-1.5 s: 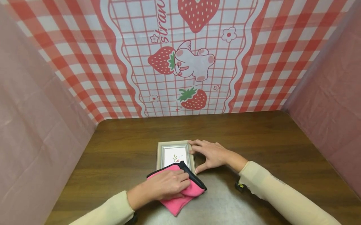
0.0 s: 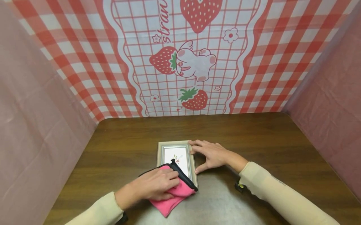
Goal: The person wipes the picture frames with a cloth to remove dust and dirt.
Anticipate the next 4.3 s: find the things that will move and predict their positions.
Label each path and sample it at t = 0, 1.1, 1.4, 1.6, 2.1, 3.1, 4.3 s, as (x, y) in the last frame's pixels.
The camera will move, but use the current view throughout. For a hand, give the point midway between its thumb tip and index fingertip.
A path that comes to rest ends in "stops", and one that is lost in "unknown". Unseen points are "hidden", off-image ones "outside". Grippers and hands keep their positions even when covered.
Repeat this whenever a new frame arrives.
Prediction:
pink cloth with black trim: (169, 187) (172, 185) (181, 185) (183, 185) (181, 185) (161, 186) (160, 153)
left hand: (177, 191) (183, 188) (191, 187) (194, 187) (191, 187) (166, 185) (165, 148)

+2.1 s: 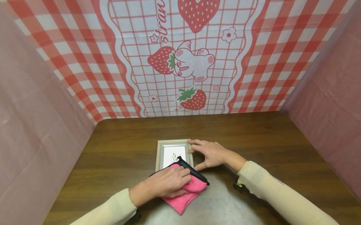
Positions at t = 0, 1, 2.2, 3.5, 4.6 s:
pink cloth with black trim: (180, 185) (160, 186) (159, 153) (170, 130) (175, 128)
left hand: (190, 187) (165, 185) (164, 148) (174, 125) (179, 125)

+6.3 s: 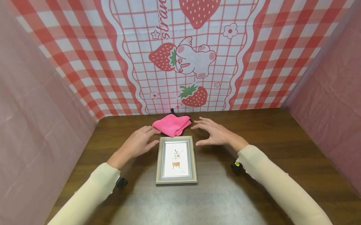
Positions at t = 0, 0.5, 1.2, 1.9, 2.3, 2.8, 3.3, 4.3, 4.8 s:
pink cloth with black trim: (172, 125) (172, 125) (172, 125) (170, 124) (170, 124) (170, 124) (170, 124) (176, 124) (188, 123)
left hand: (163, 137) (161, 152) (171, 172) (168, 166) (164, 163) stops
right hand: (197, 136) (189, 129) (178, 127) (173, 128) (173, 129) (173, 131) (175, 130) (186, 124) (197, 122)

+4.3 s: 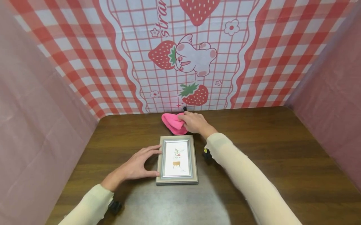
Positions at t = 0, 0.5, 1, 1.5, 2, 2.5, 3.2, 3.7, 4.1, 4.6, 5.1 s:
pink cloth with black trim: (176, 123) (188, 122) (193, 123) (189, 129) (188, 131) (183, 133) (169, 134) (165, 134) (169, 134) (180, 133) (181, 133)
right hand: (187, 124) (198, 121) (205, 124) (198, 133) (195, 136) (191, 136) (174, 138) (170, 138) (176, 138) (188, 138) (189, 138)

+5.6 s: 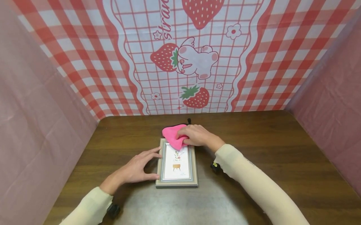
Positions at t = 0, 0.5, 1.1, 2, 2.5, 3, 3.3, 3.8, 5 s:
pink cloth with black trim: (176, 136) (165, 136) (165, 137) (182, 136) (182, 133) (182, 133) (182, 134) (178, 135) (161, 136)
right hand: (183, 140) (171, 140) (172, 142) (190, 141) (189, 135) (189, 134) (189, 135) (184, 136) (168, 138)

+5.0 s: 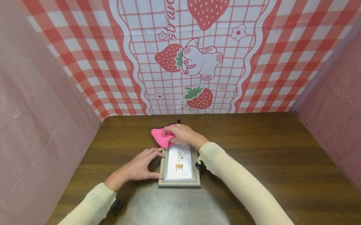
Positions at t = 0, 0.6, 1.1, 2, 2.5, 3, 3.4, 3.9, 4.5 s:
pink cloth with black trim: (164, 136) (180, 136) (185, 136) (171, 136) (165, 136) (167, 136) (178, 136) (186, 135) (197, 130)
right hand: (171, 139) (187, 138) (193, 138) (178, 139) (173, 140) (174, 140) (187, 139) (194, 137) (204, 130)

